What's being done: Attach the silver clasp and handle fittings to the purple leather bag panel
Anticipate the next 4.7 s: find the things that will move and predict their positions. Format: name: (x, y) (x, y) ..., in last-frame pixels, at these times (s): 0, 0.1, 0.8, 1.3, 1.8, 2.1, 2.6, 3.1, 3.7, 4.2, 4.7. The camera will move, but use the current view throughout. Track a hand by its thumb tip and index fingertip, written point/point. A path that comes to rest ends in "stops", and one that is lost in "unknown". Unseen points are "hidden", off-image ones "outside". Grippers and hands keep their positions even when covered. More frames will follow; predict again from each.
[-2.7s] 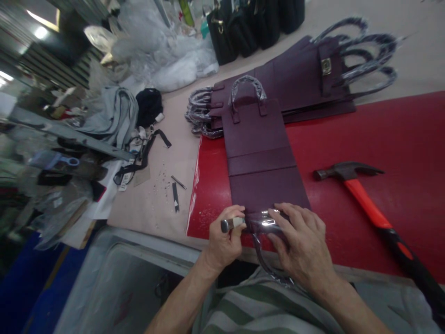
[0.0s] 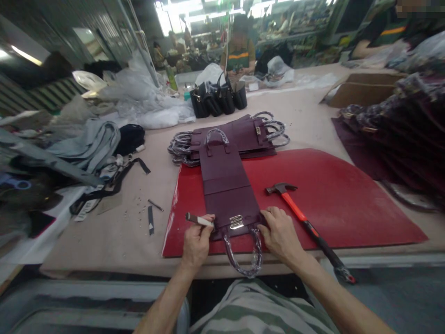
metal punch tool with white wrap: (200, 221) (200, 221) (232, 206) (240, 208) (236, 205) (236, 207) (239, 210) (248, 216) (251, 214) stops
left hand: (210, 225)/(214, 220) (208, 225)/(212, 221) (239, 212)/(240, 210) (243, 218)/(246, 212) (241, 215)/(243, 213) (242, 217)/(244, 213) (244, 219)/(246, 214) (250, 225)/(252, 218) (250, 222)/(255, 216) (251, 221)/(257, 214) (252, 219)/(257, 216)
right hand: (262, 223)/(259, 215) (260, 224)/(259, 216) (259, 224)/(259, 216) (259, 224)/(259, 216) (263, 228)/(255, 228) (262, 227)/(252, 226) (265, 231)/(252, 227) (265, 231)/(253, 228) (265, 231)/(253, 228) (264, 231)/(254, 228) (269, 229)/(259, 226)

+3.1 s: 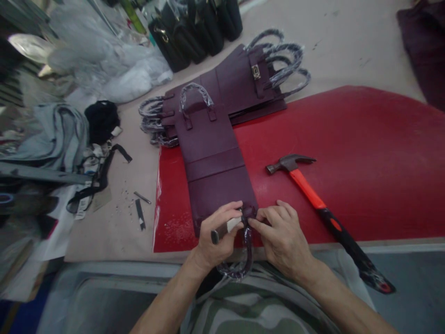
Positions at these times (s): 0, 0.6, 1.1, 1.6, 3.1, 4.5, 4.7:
purple leather bag panel with handles: (216, 164) (217, 164) (218, 164) (216, 166) (208, 175) (210, 170) (207, 170)
metal punch tool with white wrap: (227, 228) (230, 224) (232, 219) (234, 214) (249, 204) (131, 208) (138, 203)
left hand: (241, 224)/(243, 216) (241, 221)/(246, 214) (242, 218)/(249, 212) (244, 215)/(250, 212) (246, 215)/(252, 214) (140, 209)/(144, 217) (145, 208)/(146, 217)

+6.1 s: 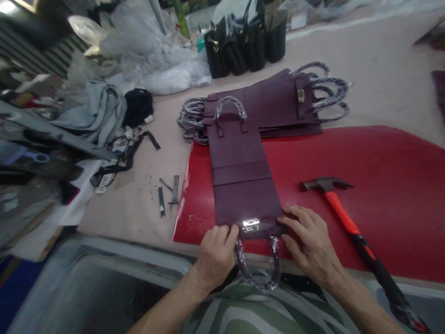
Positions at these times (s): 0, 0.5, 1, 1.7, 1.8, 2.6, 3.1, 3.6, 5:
purple leather bag panel with handles: (241, 174) (240, 173) (238, 173) (240, 175) (239, 176) (250, 183) (251, 184) (250, 186) (267, 209)
left hand: (229, 236)/(236, 228) (233, 247)/(239, 239) (232, 240)/(239, 234) (236, 229)/(239, 226) (234, 228)/(238, 226) (215, 230)/(215, 227) (216, 230)/(215, 226) (209, 232)/(210, 229) (284, 279)/(284, 245)
right hand: (286, 232)/(279, 221) (283, 230)/(276, 219) (283, 228)/(273, 219) (285, 231)/(275, 222) (286, 232)/(276, 222) (280, 240)/(285, 238) (290, 243)/(287, 239) (296, 249)/(296, 235) (278, 278)/(269, 261)

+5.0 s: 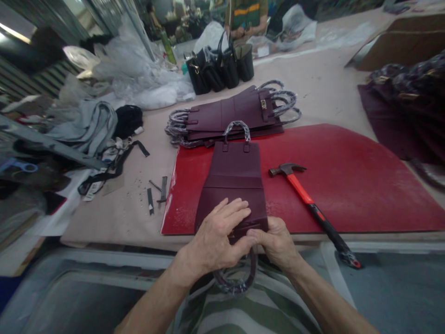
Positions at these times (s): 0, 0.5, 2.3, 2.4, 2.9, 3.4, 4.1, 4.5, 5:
purple leather bag panel with handles: (236, 183) (234, 178) (235, 174) stops
metal punch tool with white wrap: (163, 189) (163, 189) (163, 189) (162, 185) (158, 178) (225, 193) (229, 195) (229, 196) (238, 196)
left hand: (252, 236)/(252, 211) (250, 229)/(251, 206) (161, 193)/(157, 198) (168, 193)/(162, 199) (173, 185)/(167, 186) (240, 202)/(238, 198) (242, 203)/(241, 199) (242, 205)/(241, 200) (246, 205)/(248, 199)
right hand: (246, 233)/(241, 226) (245, 224)/(243, 222) (244, 211)/(244, 202) (242, 212)/(242, 203) (246, 215)/(242, 206) (245, 215)/(243, 206) (246, 215)/(243, 207) (247, 214)/(243, 208) (255, 228)/(248, 214)

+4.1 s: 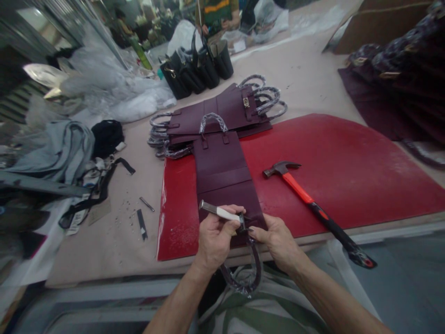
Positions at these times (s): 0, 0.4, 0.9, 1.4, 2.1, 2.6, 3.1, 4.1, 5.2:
claw hammer with orange and black handle: (310, 202) (310, 202) (310, 202) (310, 202) (310, 202) (313, 207) (310, 213) hidden (308, 211)
metal punch tool with white wrap: (222, 212) (222, 214) (233, 210) (238, 209) (246, 215) (252, 226) (260, 228) (258, 226) (182, 228)
left hand: (238, 218)/(236, 213) (239, 220)/(237, 213) (243, 217)/(245, 210) (247, 217)/(248, 210) (251, 222)/(255, 215) (255, 227)/(259, 223) (258, 229)/(263, 226) (260, 229)/(260, 229) (198, 226)/(203, 224)
right hand: (244, 231)/(240, 220) (245, 229)/(240, 220) (256, 244)/(247, 227) (256, 237)/(255, 230) (265, 239)/(270, 248) (317, 219)/(319, 212) (300, 213)/(299, 212) unknown

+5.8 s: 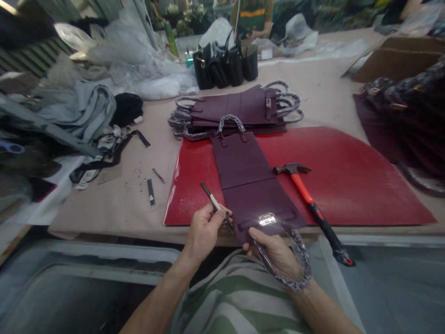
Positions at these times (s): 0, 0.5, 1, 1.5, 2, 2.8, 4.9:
purple leather bag panel with handles: (248, 179) (252, 177) (246, 176) (238, 176) (236, 175) (235, 171) (245, 167)
metal punch tool with white wrap: (215, 201) (216, 196) (211, 197) (191, 186) (172, 184) (148, 182) (143, 177)
left hand: (228, 208)/(231, 212) (228, 200)/(231, 203) (224, 202)/(228, 206) (201, 190)/(205, 194) unknown
right hand: (249, 227)/(245, 229) (246, 233)/(246, 229) (245, 234)/(244, 223) (238, 230)/(237, 231) (237, 234)/(228, 233) (274, 223)/(268, 213) unknown

